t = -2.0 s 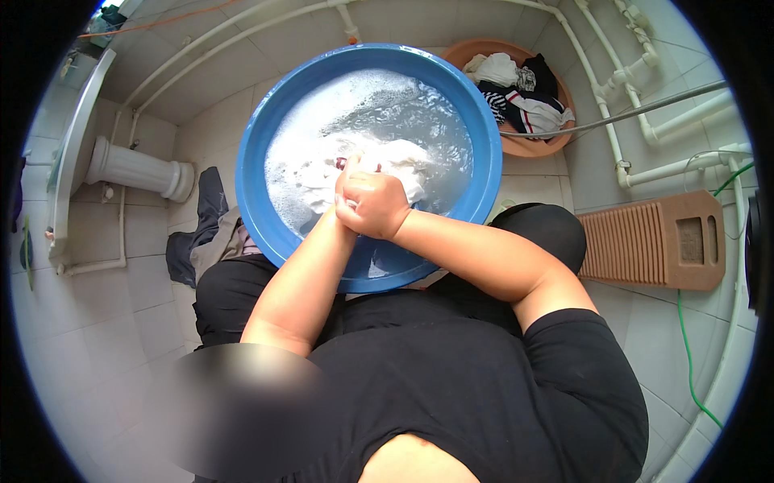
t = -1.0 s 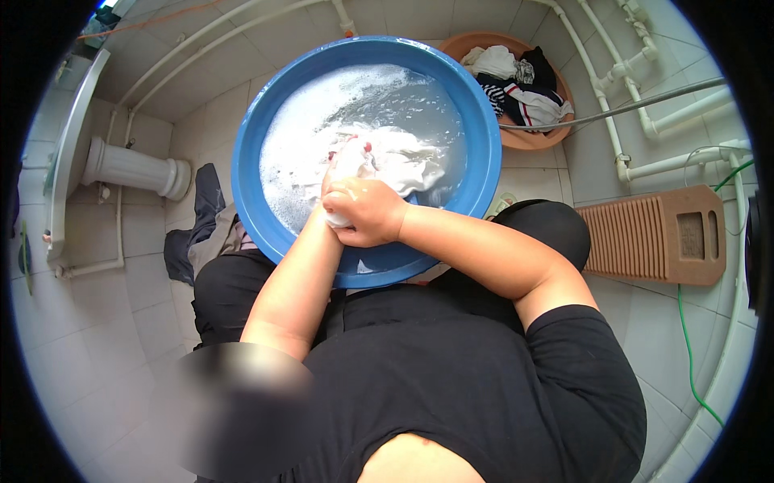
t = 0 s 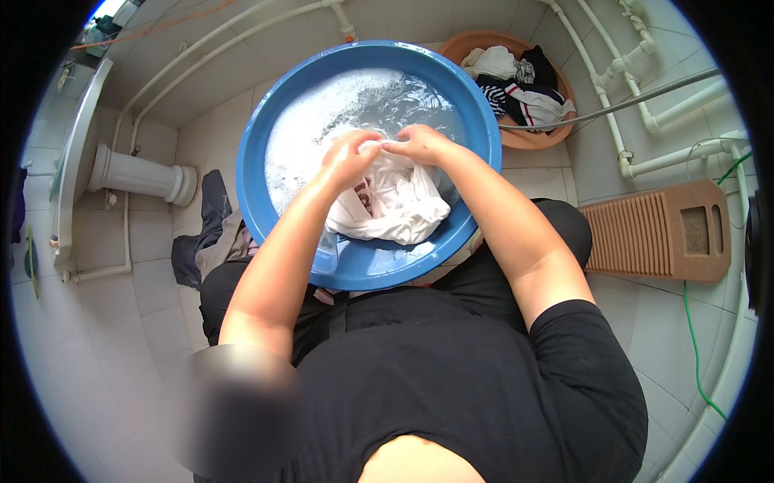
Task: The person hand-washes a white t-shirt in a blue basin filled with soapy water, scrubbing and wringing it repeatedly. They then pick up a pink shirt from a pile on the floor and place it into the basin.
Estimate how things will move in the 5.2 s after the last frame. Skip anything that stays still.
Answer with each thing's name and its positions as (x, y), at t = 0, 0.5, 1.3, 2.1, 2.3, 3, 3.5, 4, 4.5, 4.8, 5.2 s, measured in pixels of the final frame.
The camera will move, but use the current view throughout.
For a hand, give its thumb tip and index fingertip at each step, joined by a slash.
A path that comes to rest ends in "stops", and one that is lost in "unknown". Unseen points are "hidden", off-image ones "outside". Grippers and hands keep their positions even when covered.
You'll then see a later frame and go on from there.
white t-shirt with dark red lettering: (385, 196) (381, 193) (385, 190) (385, 186) (383, 188) (377, 192) (381, 188) (389, 170) (385, 194) (379, 181) (378, 186)
left hand: (380, 150)/(374, 141) (348, 171)/(335, 171) (351, 154)/(367, 152) (350, 148)/(333, 135) (351, 170)/(331, 161) (350, 171)/(333, 182) (330, 143)/(344, 142) (347, 137)/(362, 143) (361, 147)/(382, 150) (309, 151)/(325, 146) (318, 142)/(341, 140)
right hand: (391, 151)/(400, 131) (415, 164)/(419, 149) (345, 171)/(354, 170) (406, 150)/(413, 144) (410, 163)/(423, 152) (401, 157)/(410, 149) (410, 159)/(432, 144) (336, 212)/(337, 195) (365, 150)/(376, 155) (402, 140)/(414, 144) (369, 163)/(368, 143)

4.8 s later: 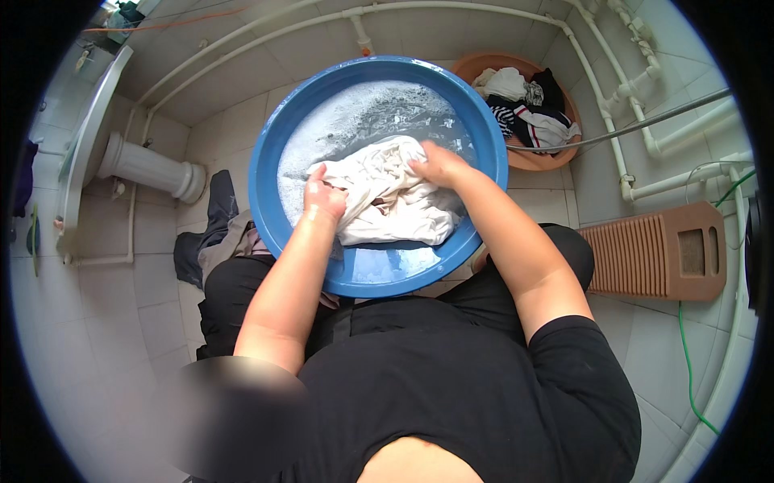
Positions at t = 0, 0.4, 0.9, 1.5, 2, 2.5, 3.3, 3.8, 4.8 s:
left hand: (321, 159)/(337, 155) (332, 151)/(353, 151) (364, 158)/(381, 158) (341, 156)/(363, 154) (347, 156)/(366, 161) (363, 164)/(382, 166) (343, 218)/(334, 196) (309, 158)/(331, 153) (331, 162)/(349, 161)
right hand: (412, 155)/(423, 159) (379, 175)/(380, 156) (373, 170)/(381, 166) (415, 157)/(434, 150) (346, 222)/(347, 214) (360, 190)/(369, 192) (406, 164)/(409, 158) (371, 165)/(364, 145) (331, 160)/(343, 155)

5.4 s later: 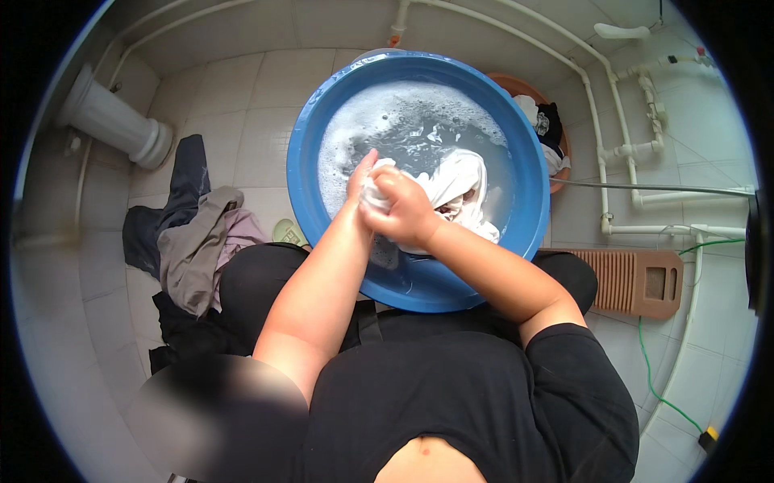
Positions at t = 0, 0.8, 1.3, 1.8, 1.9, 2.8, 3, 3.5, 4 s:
white t-shirt with dark red lettering: (435, 196) (436, 205) (422, 196) (442, 192) (435, 199) (425, 203) (438, 192) (431, 200) (417, 200)
left hand: (372, 151)/(388, 165) (408, 157)/(418, 153) (365, 156)/(380, 156) (378, 156)/(392, 157) (390, 154)/(408, 155) (354, 151)/(381, 151) (371, 154)/(390, 157) (377, 158)/(401, 156) (361, 152)/(373, 149)
right hand: (366, 208)/(376, 193) (437, 135)/(433, 145) (436, 167)/(440, 149) (372, 207)/(388, 195) (404, 151)/(411, 160) (384, 172)/(385, 150) (366, 205)/(370, 180) (389, 150)/(399, 145) (405, 153)/(412, 142)

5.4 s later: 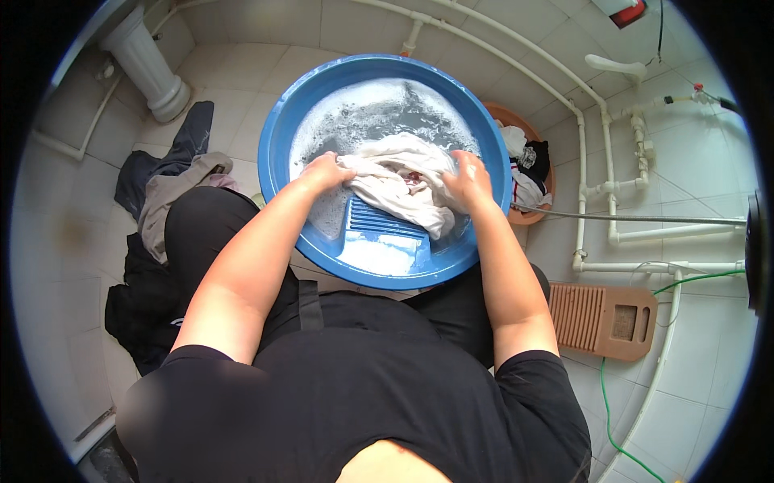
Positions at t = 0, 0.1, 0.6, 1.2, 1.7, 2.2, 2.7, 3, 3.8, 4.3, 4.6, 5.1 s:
white t-shirt with dark red lettering: (402, 181) (398, 180) (409, 191) (395, 189) (396, 188) (419, 182) (410, 191) (402, 191) (453, 97) (444, 118) (393, 184) (381, 181)
left hand: (351, 174)/(337, 163) (352, 175)/(342, 165) (374, 185)/(377, 186) (351, 188)/(329, 165) (361, 157)/(363, 158) (380, 148)/(390, 152) (401, 147)/(407, 162) (362, 186)/(356, 180) outside (373, 16)/(373, 19) (341, 123)/(363, 127) (345, 136)/(357, 134)
right hand: (448, 172)/(456, 154) (429, 178)/(437, 154) (435, 173)/(447, 174) (429, 174)/(436, 165) (433, 176)/(446, 170) (381, 194)/(388, 189) (431, 144)/(447, 152) (440, 186)/(448, 167) (571, 79)/(570, 74) (554, 111)/(532, 107) (448, 156)/(433, 148) (410, 151)/(424, 160)

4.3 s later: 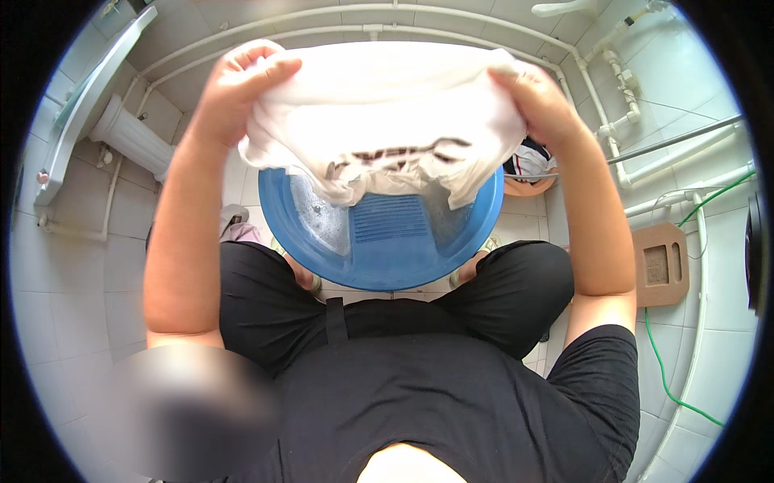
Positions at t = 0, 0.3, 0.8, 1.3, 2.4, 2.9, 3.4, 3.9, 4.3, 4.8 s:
white t-shirt with dark red lettering: (385, 121) (383, 191) (382, 191) (390, 174) (387, 180) (386, 188) (386, 184) (392, 185) (391, 181) (390, 176)
left hand: (288, 63)/(294, 63) (322, 151)/(343, 148) (336, 160)/(347, 155) (348, 163)/(360, 168) (354, 167)/(376, 164) (360, 162)/(383, 164) (356, 165)/(369, 160) (367, 170)/(382, 169) (362, 173)/(382, 173) (359, 175)/(378, 174)
right hand: (488, 73)/(472, 78) (422, 150)/(410, 147) (402, 156)/(418, 160) (341, 185)/(351, 182) (365, 180)/(377, 179) (415, 145)/(428, 154) (427, 147)/(423, 145) (431, 182)/(443, 182) (344, 214)/(347, 203) (351, 195)/(360, 194)

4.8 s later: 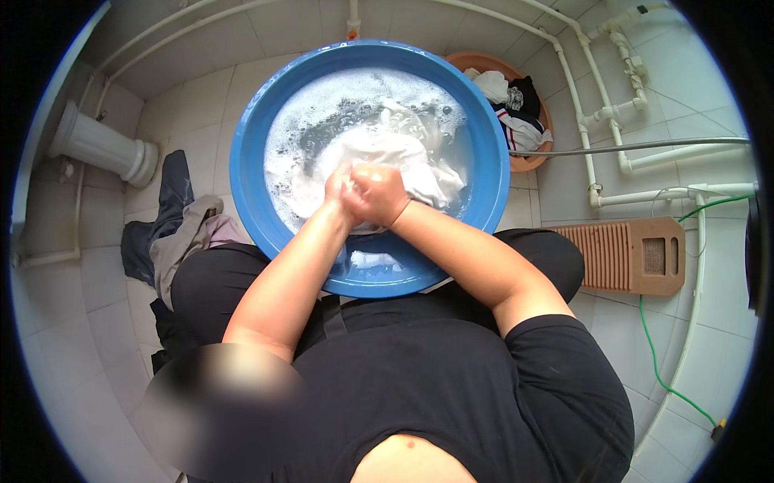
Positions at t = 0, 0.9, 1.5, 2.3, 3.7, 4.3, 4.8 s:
white t-shirt with dark red lettering: (387, 163) (389, 164) (384, 171) (391, 169) (372, 159) (373, 159) (379, 168)
left hand: (349, 162)/(372, 160) (343, 159)/(360, 161) (353, 156)/(386, 157) (358, 156)/(378, 160) (351, 156)/(373, 153) (337, 158)/(369, 147) (351, 151)/(351, 143)
right hand: (344, 188)/(353, 186) (335, 205)/(354, 193) (416, 124)/(430, 136) (357, 169)/(373, 168) (359, 211)/(352, 180) (340, 198)/(348, 196) (419, 156)/(431, 163)

